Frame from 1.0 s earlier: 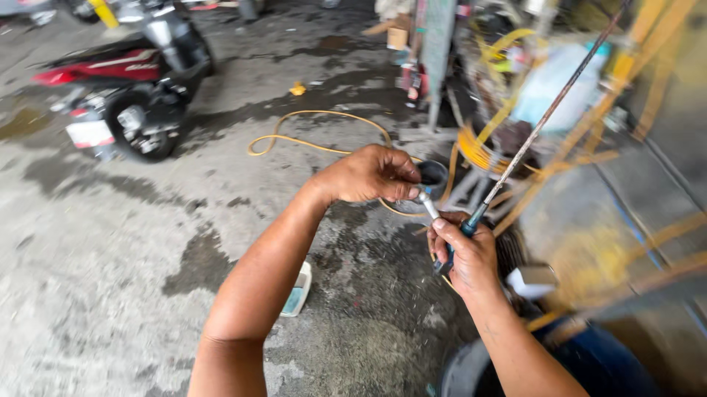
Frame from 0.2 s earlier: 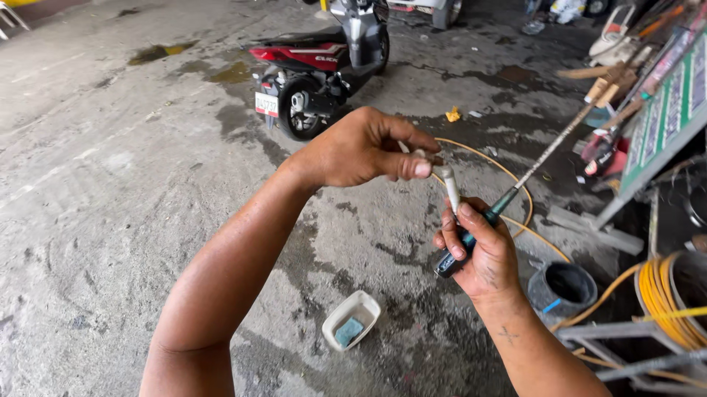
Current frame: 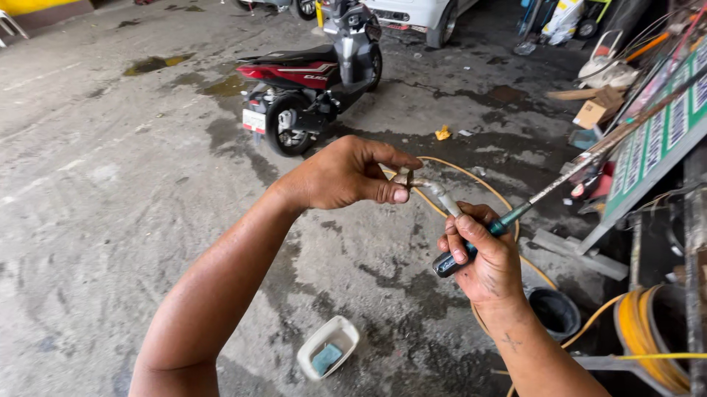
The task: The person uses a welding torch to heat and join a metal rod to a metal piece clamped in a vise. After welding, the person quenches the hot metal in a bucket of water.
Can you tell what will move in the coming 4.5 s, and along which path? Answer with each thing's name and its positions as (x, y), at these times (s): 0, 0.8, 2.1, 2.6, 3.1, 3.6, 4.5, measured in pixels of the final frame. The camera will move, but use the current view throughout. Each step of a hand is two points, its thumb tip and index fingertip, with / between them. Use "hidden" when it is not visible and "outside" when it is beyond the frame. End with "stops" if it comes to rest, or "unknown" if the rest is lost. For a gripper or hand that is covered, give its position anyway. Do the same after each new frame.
bent silver metal pipe with fitting: (435, 191) (525, 104) outside outside outside outside outside
long screwdriver with green handle: (558, 182) (632, 82) outside outside outside outside outside
left hand: (405, 198)/(417, 164) (507, 81)/(503, 86) outside outside outside outside outside
right hand: (467, 220)/(461, 212) (549, 132)/(542, 130) (527, 11)/(527, 8) outside outside outside outside

